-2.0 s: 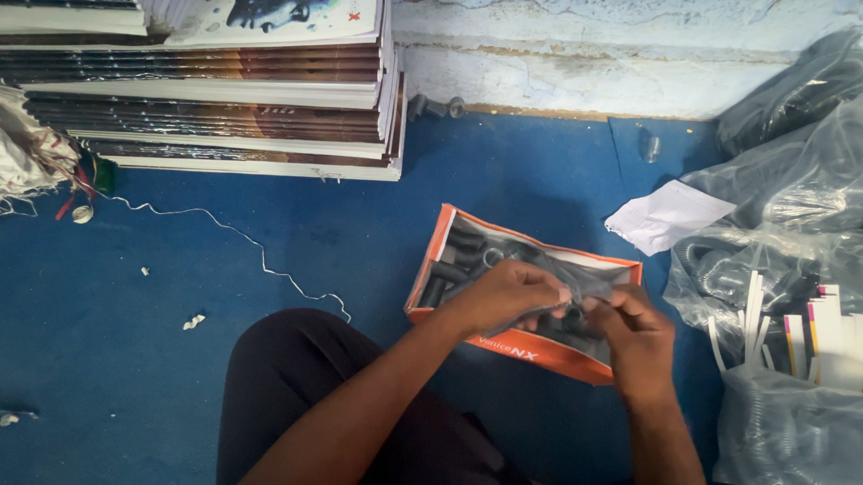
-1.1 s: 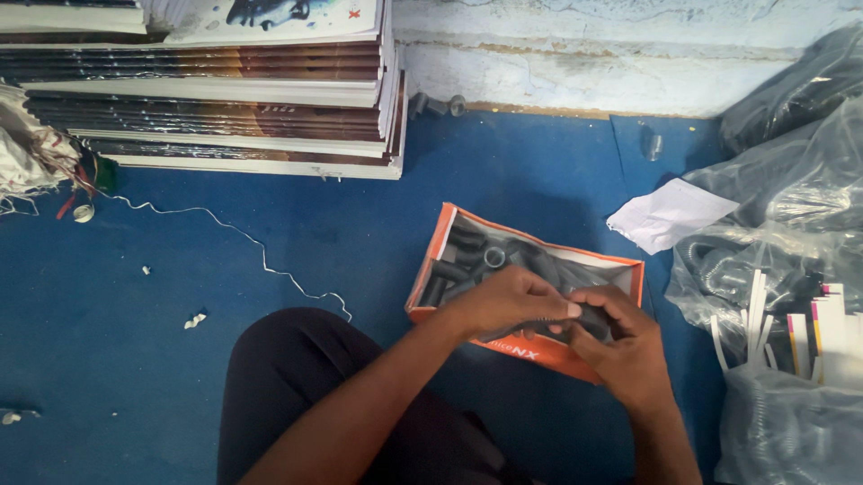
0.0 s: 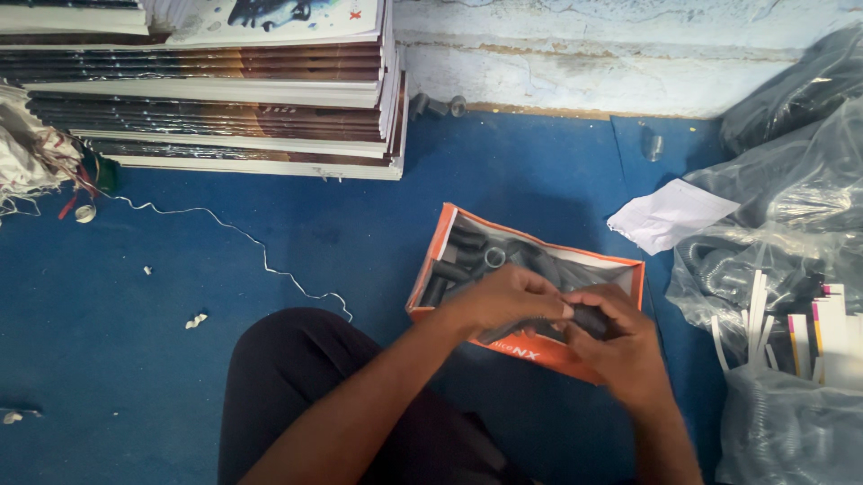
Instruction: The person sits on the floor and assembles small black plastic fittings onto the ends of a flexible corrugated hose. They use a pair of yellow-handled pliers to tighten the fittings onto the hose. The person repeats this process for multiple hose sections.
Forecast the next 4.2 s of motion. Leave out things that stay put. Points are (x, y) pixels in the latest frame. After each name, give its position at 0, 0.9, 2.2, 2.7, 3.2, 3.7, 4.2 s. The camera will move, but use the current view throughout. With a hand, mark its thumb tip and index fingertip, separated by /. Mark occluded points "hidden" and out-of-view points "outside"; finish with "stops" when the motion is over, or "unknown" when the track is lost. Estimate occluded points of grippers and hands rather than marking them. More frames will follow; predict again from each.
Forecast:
left hand: (567, 310)/(565, 315) (558, 304)/(557, 311) (558, 303)/(561, 304) stops
right hand: (563, 327)/(567, 298) (568, 327)/(569, 288) (568, 326)/(571, 286) (564, 325)/(567, 295) (583, 320)/(585, 295) (556, 330)/(558, 291) (578, 323)/(580, 296)

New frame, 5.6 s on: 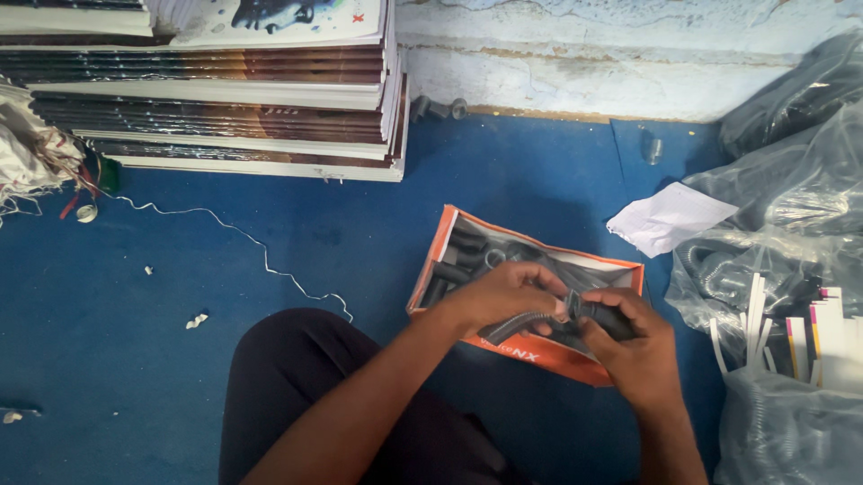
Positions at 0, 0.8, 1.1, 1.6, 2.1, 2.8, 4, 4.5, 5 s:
grey corrugated hose section: (601, 315) (583, 325) (593, 322) (601, 317) (578, 327) (590, 325) (579, 328) (594, 325) (600, 321)
right hand: (584, 324)/(587, 301) (557, 332)/(558, 299) (571, 331)/(570, 305) (582, 325)/(585, 300) (555, 342)/(553, 299) (569, 333)/(567, 300) (552, 343)/(556, 310) (572, 333)/(569, 304) (576, 324)/(578, 298)

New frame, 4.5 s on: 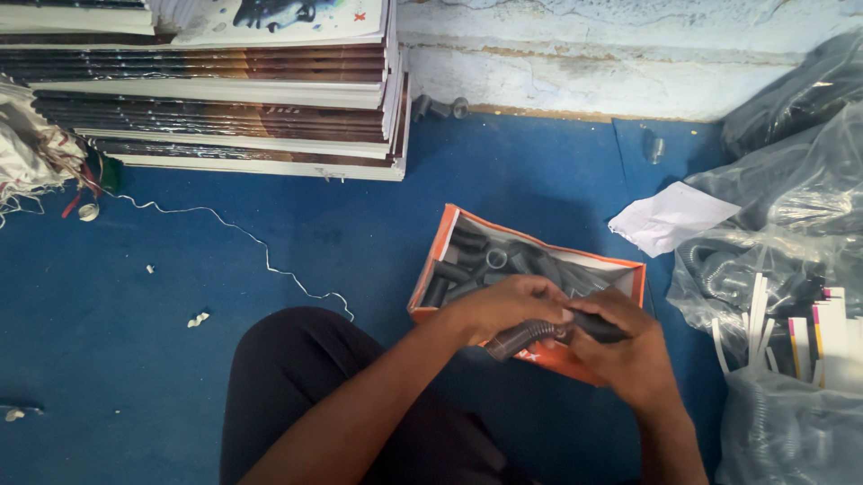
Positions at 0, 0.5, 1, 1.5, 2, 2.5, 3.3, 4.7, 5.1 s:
short dark corrugated hose end with fitting: (516, 337) (518, 335) (516, 318) (515, 309) (511, 304) (510, 297) (510, 299) (492, 301) (506, 296)
grey corrugated hose section: (595, 325) (601, 321) (587, 282) (578, 270) (570, 260) (558, 251) (558, 255) (550, 282) (550, 282)
yellow-handled pliers: hidden hidden (649, 373) (649, 346) (649, 320) (649, 295) (586, 302) (672, 299) (651, 336)
left hand: (568, 317)/(566, 310) (563, 314)/(572, 310) (552, 281)/(557, 282) (547, 267)/(554, 271) (543, 260)/(552, 260) (531, 250)/(538, 252) (534, 261)/(540, 258) (518, 266)/(510, 260) (507, 266)/(523, 254)
right hand: (573, 333)/(570, 303) (577, 324)/(579, 297) (630, 311)/(634, 289) (644, 372)/(644, 370) (630, 350)/(640, 353) (648, 316)/(649, 310) (579, 328)/(588, 304) (649, 311)/(665, 332) (627, 342)/(650, 357)

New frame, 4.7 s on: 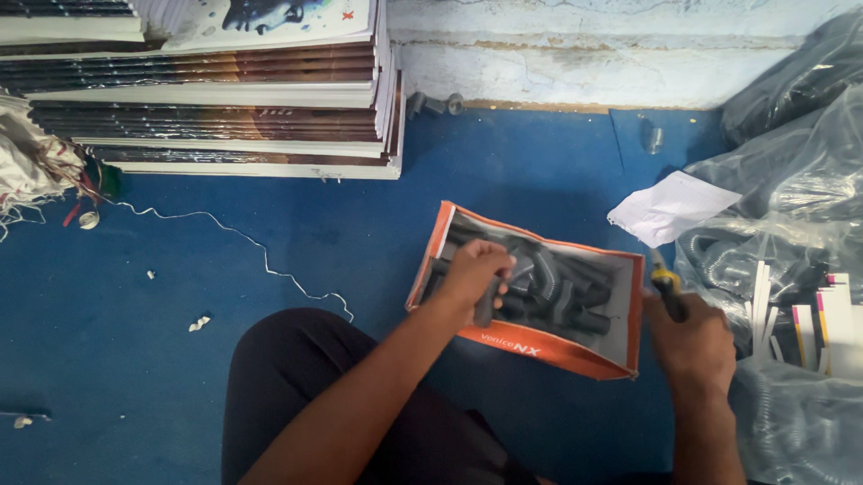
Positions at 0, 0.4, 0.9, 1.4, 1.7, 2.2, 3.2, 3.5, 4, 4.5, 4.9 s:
short dark corrugated hose end with fitting: (488, 295) (502, 289) (510, 286) (510, 294) (517, 300) (544, 283) (554, 283) (556, 285) (558, 288) (566, 291) (566, 292)
yellow-handled pliers: (666, 286) (650, 325) (652, 351) stops
left hand: (513, 259)/(505, 254) (502, 259)/(518, 247) (516, 259)/(530, 254) (521, 241)/(543, 273) (529, 239)/(548, 272) (554, 288)/(554, 279) (550, 284)/(551, 274) (548, 284)/(549, 276) (552, 292)/(550, 285) stops
right hand: (646, 300)/(664, 320) (628, 332)/(651, 346) (648, 315)/(660, 311) (562, 294)/(575, 267) (536, 311)/(541, 295) (564, 298)/(562, 287) (582, 289)/(568, 286) (577, 293)/(565, 288) (557, 311)/(564, 270) (573, 303)/(569, 279) (571, 308)/(567, 280)

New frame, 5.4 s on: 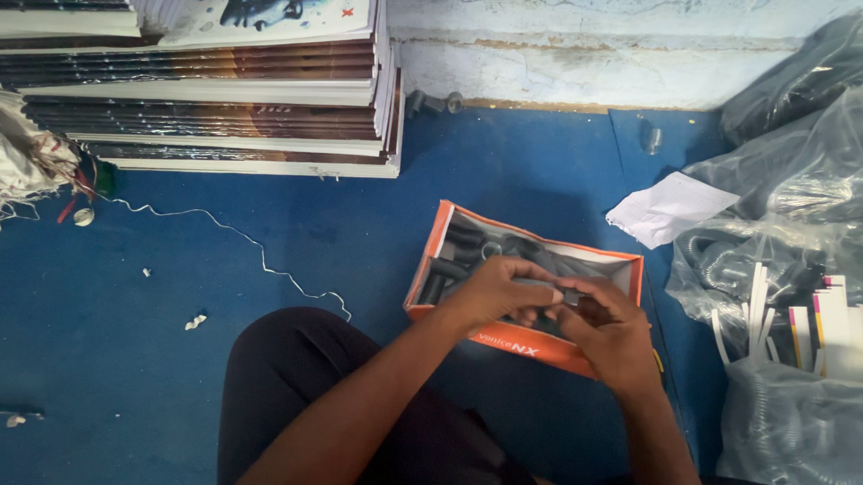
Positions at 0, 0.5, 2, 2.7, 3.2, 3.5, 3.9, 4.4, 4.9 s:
right hand: (557, 314)/(560, 282) (576, 307)/(572, 279) (562, 321)/(561, 284) (574, 311)/(571, 282) (564, 319)/(562, 285) (563, 320)/(561, 286) (576, 312)/(573, 283) stops

